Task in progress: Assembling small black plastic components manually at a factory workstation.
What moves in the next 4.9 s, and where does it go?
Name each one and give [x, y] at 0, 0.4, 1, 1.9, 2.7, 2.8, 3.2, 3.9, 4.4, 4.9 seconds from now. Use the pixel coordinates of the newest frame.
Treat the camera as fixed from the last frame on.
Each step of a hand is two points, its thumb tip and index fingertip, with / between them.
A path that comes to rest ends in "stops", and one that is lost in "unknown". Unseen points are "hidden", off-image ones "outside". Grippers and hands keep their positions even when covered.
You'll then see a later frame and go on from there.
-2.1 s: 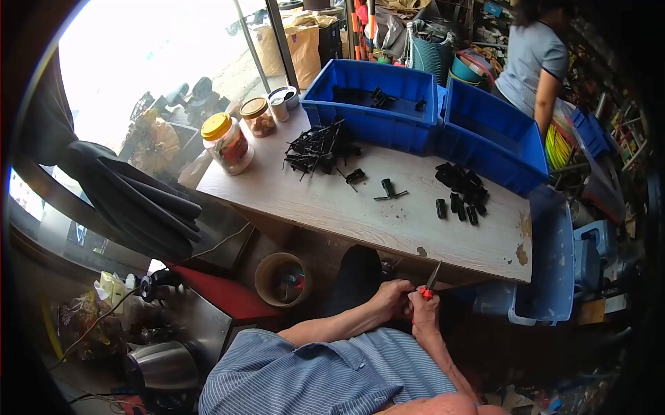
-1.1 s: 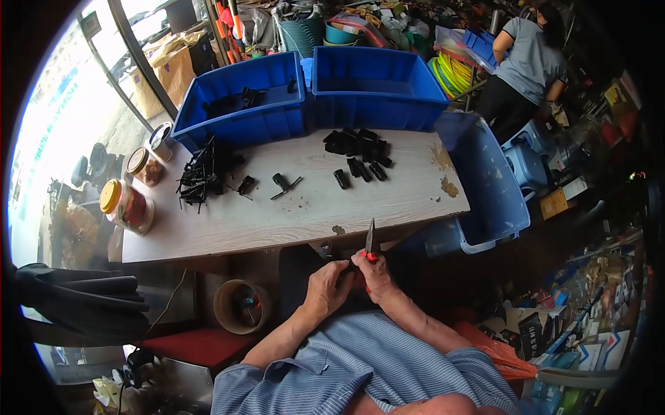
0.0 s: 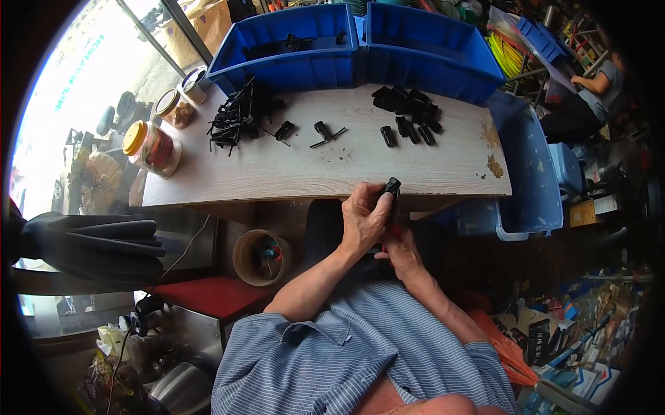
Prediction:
small black plastic part: [392, 187] [393, 186] [393, 187] [394, 186] [396, 187] [396, 187] [405, 143] [360, 115] stops
small black plastic part: [323, 131] [323, 131] [323, 131] [323, 131] [323, 131] [323, 131] [323, 131] hidden hidden [326, 153]
left hand: [387, 195]/[384, 189] [389, 192]/[385, 189] [389, 194]/[386, 190] [389, 191]/[384, 187] [391, 196]/[387, 189] [391, 195]/[388, 190] [404, 156]/[398, 144] [351, 149]/[347, 142] [340, 150]/[335, 138] [335, 158]/[322, 148]
right hand: [381, 230]/[378, 224] [383, 229]/[381, 222] [383, 229]/[381, 221] [381, 229]/[378, 219] [380, 226]/[377, 227] [380, 225]/[377, 225] [395, 220]/[391, 222] stops

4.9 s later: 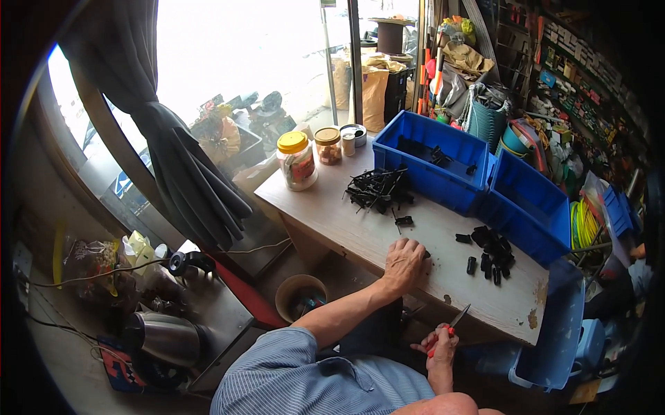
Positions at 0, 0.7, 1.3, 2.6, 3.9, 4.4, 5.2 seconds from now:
red-handled scissors: [450, 330] [456, 331] [449, 330] [444, 334] [451, 335] [439, 329] [432, 331]
small black plastic part: [425, 254] [426, 293] [425, 324] hidden hidden [445, 296] [449, 297]
left hand: [427, 261]/[422, 249] [434, 333]/[440, 317] [428, 318]/[432, 318] [431, 326]/[427, 335] [428, 338]/[431, 328] [441, 303]/[440, 297] [444, 304]/[441, 300]
right hand: [442, 328]/[436, 330] [447, 328]/[446, 324] [438, 328]/[440, 326] [432, 331]/[431, 337] [447, 330]/[443, 331] [428, 327]/[425, 325] [424, 329]/[424, 323]

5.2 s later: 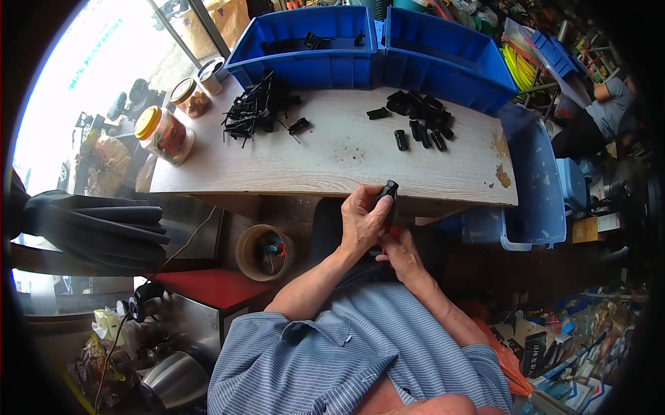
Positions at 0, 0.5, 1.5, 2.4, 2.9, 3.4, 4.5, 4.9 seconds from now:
red-handled scissors: [393, 229] [394, 230] [410, 223] [416, 216] [416, 219] [415, 220] [420, 215] [419, 215]
small black plastic part: [390, 189] [391, 190] [401, 131] stops
small black plastic part: [299, 127] [299, 127] hidden [380, 190] [384, 219] hidden hidden hidden
left hand: [389, 196]/[384, 192] [390, 198]/[386, 193] [316, 134]/[312, 111] [382, 199]/[378, 189] [387, 211]/[386, 210] [393, 219]/[402, 220] [387, 234]/[395, 217] [393, 238]/[392, 220]
right hand: [382, 232]/[380, 223] [381, 235]/[377, 236] [399, 228]/[393, 226] [399, 218]/[395, 216] [401, 220]/[403, 210] [402, 224]/[403, 217] [405, 216]/[405, 216] [407, 214]/[405, 214]

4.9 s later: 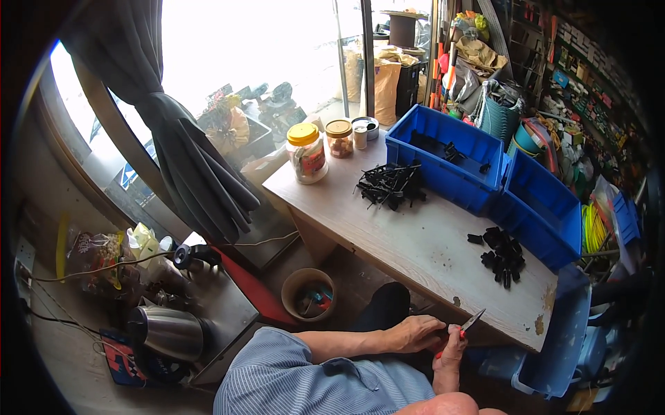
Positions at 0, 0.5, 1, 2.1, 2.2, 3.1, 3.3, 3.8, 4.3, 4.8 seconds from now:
red-handled scissors: [462, 332] [460, 334] [442, 334] [438, 334] [438, 334] [457, 337] stops
bunch of black plastic parts with stems: [390, 186] [390, 186] [390, 186] [390, 186] [390, 186] [390, 186] [390, 186] [392, 182] [403, 193] [401, 195]
left hand: [435, 340]/[444, 325] [441, 314]/[441, 307] [448, 302]/[449, 299] [449, 306]/[447, 302] [449, 308]/[447, 303] [481, 256]/[482, 251] [492, 256]/[493, 253] [397, 202]/[397, 183] [411, 225]/[423, 216] [436, 262]/[437, 261]
right hand: [454, 327]/[452, 326] [452, 328]/[444, 332] [432, 331]/[427, 328] [429, 331]/[426, 328] [429, 330]/[425, 329] [447, 336]/[445, 334] [449, 336]/[446, 334] [450, 334]/[448, 331] [449, 335]/[447, 331] [448, 328]/[446, 328]

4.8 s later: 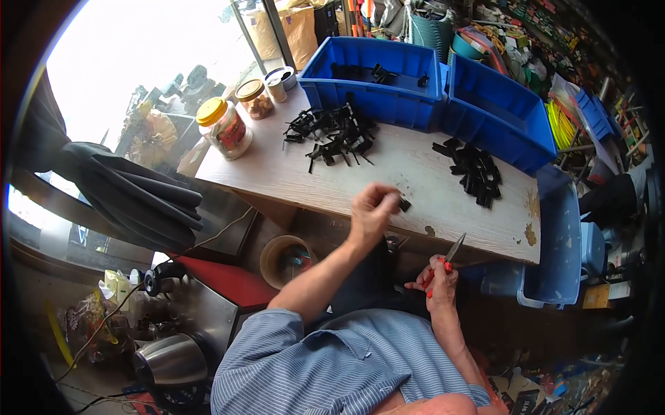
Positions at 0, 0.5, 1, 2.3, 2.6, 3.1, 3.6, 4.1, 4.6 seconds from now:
red-handled scissors: [447, 265] [450, 262] [449, 260] [448, 261] [449, 264] [443, 264] [433, 264] stops
small black plastic part: [402, 204] [429, 254] [430, 256] hidden hidden [421, 257] [438, 226] stops
left hand: [396, 194]/[397, 193] [428, 247]/[429, 236] [429, 248]/[432, 256] [419, 272]/[428, 255] [420, 284]/[429, 262] [418, 263]/[415, 253] [434, 233]/[431, 226] stops
right hand: [433, 260]/[431, 261] [438, 260]/[440, 253] [434, 261]/[437, 256] [435, 257]/[435, 256] [435, 260]/[435, 261] [432, 260]/[428, 264] [419, 265]/[416, 259] stops

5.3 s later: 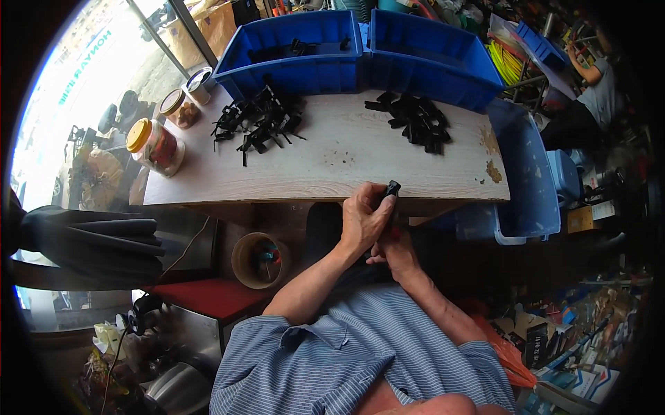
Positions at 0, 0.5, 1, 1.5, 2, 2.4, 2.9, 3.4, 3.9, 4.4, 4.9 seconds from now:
red-handled scissors: [396, 230] [411, 222] [405, 225] [409, 225] [403, 223] [403, 223] [393, 227] [393, 230] [391, 229] [393, 228] [399, 224]
small black plastic part: [393, 189] [400, 132] [387, 128] stops
small black plastic part: [246, 144] [246, 144] [249, 150] [252, 156] [304, 163] [337, 196] [374, 234] [374, 241] hidden hidden hidden
left hand: [390, 195]/[385, 190] [406, 144]/[396, 124] [252, 147]/[245, 130] [262, 150]/[252, 148] [312, 172]/[305, 159] [379, 233]/[382, 217] [364, 227]/[366, 217] [371, 227]/[379, 232] [371, 227]/[375, 235] [374, 227]/[380, 230] [375, 250]/[376, 225]
right hand: [377, 228]/[376, 232] [398, 222]/[395, 220] [395, 227]/[391, 225] [395, 227]/[392, 227] [389, 223]/[387, 231] [388, 222]/[387, 224] [380, 231]/[382, 235] [379, 235]/[382, 237] [377, 232]/[379, 239] [380, 229]/[381, 239] [384, 222]/[384, 231]

